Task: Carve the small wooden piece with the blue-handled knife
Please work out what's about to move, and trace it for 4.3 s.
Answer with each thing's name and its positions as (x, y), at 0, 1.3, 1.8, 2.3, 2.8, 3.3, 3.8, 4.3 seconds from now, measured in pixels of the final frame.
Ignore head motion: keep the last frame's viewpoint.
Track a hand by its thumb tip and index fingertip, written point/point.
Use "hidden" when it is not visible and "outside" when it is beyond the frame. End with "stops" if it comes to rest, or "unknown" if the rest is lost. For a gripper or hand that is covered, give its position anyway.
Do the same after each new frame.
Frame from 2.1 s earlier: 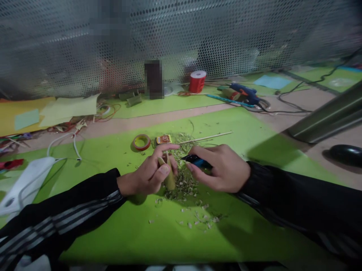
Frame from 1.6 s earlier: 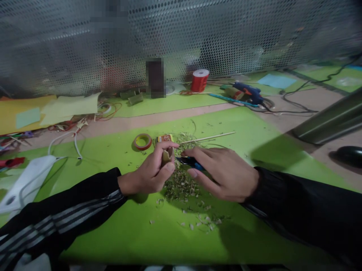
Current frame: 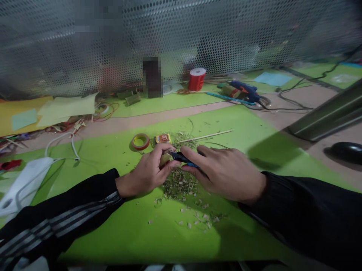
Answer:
small bamboo piece: (166, 159) (166, 159) (166, 159) (162, 158) (163, 162) (161, 160) (162, 168) (162, 166)
left hand: (177, 164)/(174, 149) (177, 163)/(173, 150) (177, 163)/(172, 152) (178, 162)/(170, 152) (181, 174)/(171, 160) (180, 166)/(167, 162) (162, 153)/(170, 154) (164, 155)/(172, 155)
right hand: (186, 164)/(182, 150) (186, 164)/(183, 151) (186, 165)/(183, 152) (187, 161)/(184, 146) (185, 171)/(178, 157) (184, 165)/(181, 149) (182, 170)/(178, 154) (182, 172)/(176, 153)

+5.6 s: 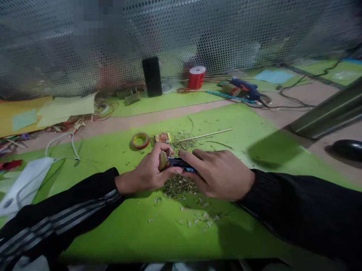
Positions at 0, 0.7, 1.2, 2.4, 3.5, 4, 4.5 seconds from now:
small bamboo piece: (163, 160) (164, 159) (162, 158) (164, 159) (163, 157) (164, 154) (165, 153)
left hand: (182, 170)/(173, 155) (182, 167)/(170, 154) (180, 166)/(169, 152) (178, 165)/(170, 151) (165, 156)/(173, 146) (169, 160)/(172, 144) (168, 159)/(172, 144)
right hand: (183, 170)/(180, 156) (184, 167)/(181, 153) (184, 162)/(180, 147) (183, 166)/(182, 153) (183, 166)/(173, 147) (186, 155)/(179, 158) (184, 158)/(178, 158)

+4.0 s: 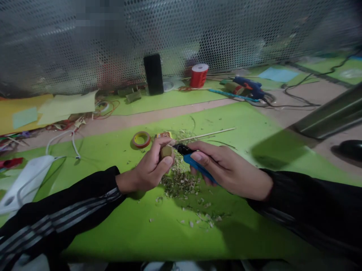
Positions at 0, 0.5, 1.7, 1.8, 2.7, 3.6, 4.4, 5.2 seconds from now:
small bamboo piece: (166, 154) (167, 153) (166, 151) (166, 152) (167, 173) (168, 181) stops
blue-handled utility knife: (193, 160) (189, 161) (188, 159) (189, 158) (198, 180) (194, 184) (190, 180) (192, 185)
left hand: (171, 160)/(175, 143) (171, 158)/(174, 143) (171, 157)/(175, 142) (171, 157)/(173, 146) (195, 200)/(170, 176) (194, 199)/(171, 181) (187, 190)/(169, 184) (190, 196)/(170, 182)
right hand: (190, 154)/(181, 157) (187, 158)/(181, 157) (182, 161)/(183, 163) (187, 158)/(186, 158) (186, 181)/(193, 176) (185, 188)/(187, 179) (184, 182)/(185, 175) (185, 188)/(184, 178)

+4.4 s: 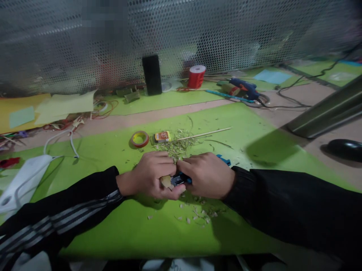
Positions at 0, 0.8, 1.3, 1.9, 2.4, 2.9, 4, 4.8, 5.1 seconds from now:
small bamboo piece: (166, 181) (166, 181) (165, 181) (165, 178) (166, 181) (166, 178) (162, 175) (161, 170) (160, 171)
blue-handled utility knife: (187, 178) (189, 183) (185, 180) (191, 177) (188, 178) (186, 175) (191, 173) (185, 170) (182, 170)
left hand: (184, 187)/(166, 182) (187, 193)/(168, 180) (183, 185)/(166, 181) (191, 192)/(167, 178) (192, 201)/(167, 181) (190, 197)/(164, 178) (179, 203)/(163, 175) (168, 190)/(161, 169) (169, 190)/(160, 170)
right hand: (181, 180)/(182, 173) (182, 185)/(181, 176) (180, 180)/(180, 173) (184, 177)/(186, 170) (180, 180)/(182, 172) (179, 179)/(179, 172) (181, 177)/(182, 173) (178, 176)/(172, 165) (171, 177)/(177, 169)

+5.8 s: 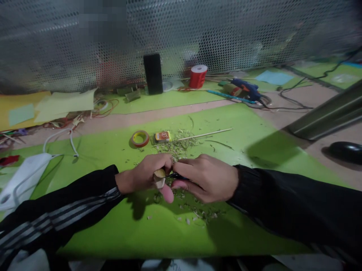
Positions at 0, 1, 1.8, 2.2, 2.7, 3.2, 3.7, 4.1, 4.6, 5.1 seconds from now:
small bamboo piece: (159, 177) (163, 169) (171, 175) (165, 159) (166, 153) (166, 156) (174, 170) stops
blue-handled utility knife: (180, 176) (188, 170) (197, 165) (205, 149) (199, 144) (197, 154) (196, 164) (197, 166) (196, 168) (195, 169)
left hand: (177, 192)/(162, 174) (177, 192)/(169, 165) (185, 207)/(174, 168) (179, 166)/(169, 155) (173, 162)/(172, 148) (176, 163)/(175, 153) (180, 172)/(186, 165) (183, 176)/(187, 163) (180, 173)/(184, 165) (179, 172)/(183, 164)
right hand: (172, 183)/(176, 180) (177, 171)/(180, 166) (187, 166)/(187, 162) (187, 148)/(191, 140) (186, 143)/(192, 152) (179, 163)/(191, 156) (180, 186)/(191, 162) (180, 185)/(189, 165) (179, 182)/(187, 164) (180, 178)/(188, 168)

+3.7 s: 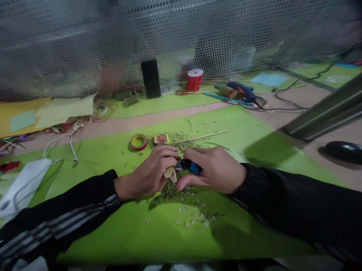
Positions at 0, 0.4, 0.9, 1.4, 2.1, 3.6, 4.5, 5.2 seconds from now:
small bamboo piece: (170, 173) (170, 175) (171, 175) (170, 174) (171, 174) (171, 169) (170, 166) (170, 176)
left hand: (177, 175)/(182, 168) (180, 179)/(183, 166) (176, 176)/(180, 169) (176, 175)/(179, 167) (174, 173)/(179, 168) (170, 167)/(176, 164) (170, 165)/(175, 161) (180, 182)/(181, 167)
right hand: (176, 189)/(187, 165) (176, 189)/(186, 168) (175, 185)/(184, 167) (175, 182)/(185, 171) (175, 183)/(183, 168) (177, 175)/(190, 173) (177, 176)/(190, 173) (176, 196)/(184, 163)

